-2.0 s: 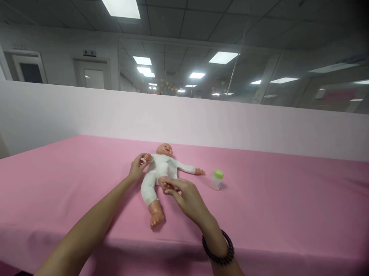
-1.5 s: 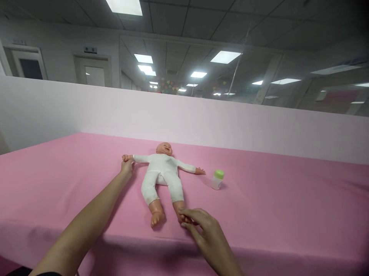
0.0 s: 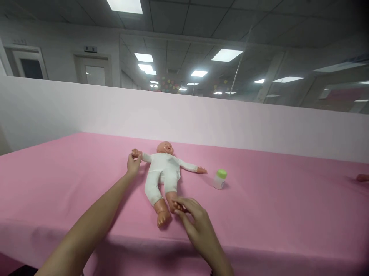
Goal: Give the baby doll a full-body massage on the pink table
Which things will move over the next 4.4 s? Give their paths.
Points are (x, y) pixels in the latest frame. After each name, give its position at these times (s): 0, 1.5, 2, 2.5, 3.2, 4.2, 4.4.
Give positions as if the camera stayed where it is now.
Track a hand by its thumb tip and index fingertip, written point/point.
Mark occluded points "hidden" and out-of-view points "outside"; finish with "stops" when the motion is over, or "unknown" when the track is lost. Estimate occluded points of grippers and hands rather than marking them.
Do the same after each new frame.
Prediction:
right hand: (179, 209)/(171, 202) (203, 172)/(202, 176) (195, 160)/(195, 162) unknown

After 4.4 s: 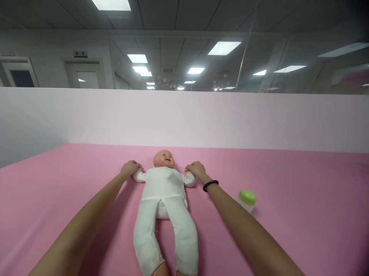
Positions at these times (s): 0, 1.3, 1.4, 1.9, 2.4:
left hand: (140, 166)/(138, 166) (140, 166)/(137, 167) (137, 162)/(136, 163) (134, 203)/(129, 205) (133, 207)/(131, 206)
right hand: (188, 169)/(188, 170) (193, 173)/(191, 174) (193, 167)/(192, 167) (205, 208)/(206, 207) (203, 208)/(207, 207)

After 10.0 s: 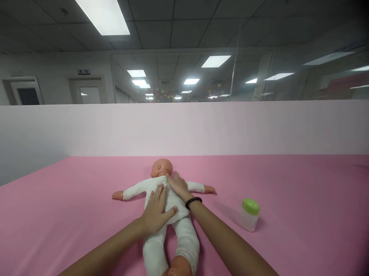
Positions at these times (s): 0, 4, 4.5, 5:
left hand: (177, 207)/(167, 186) (169, 199)/(166, 202) unknown

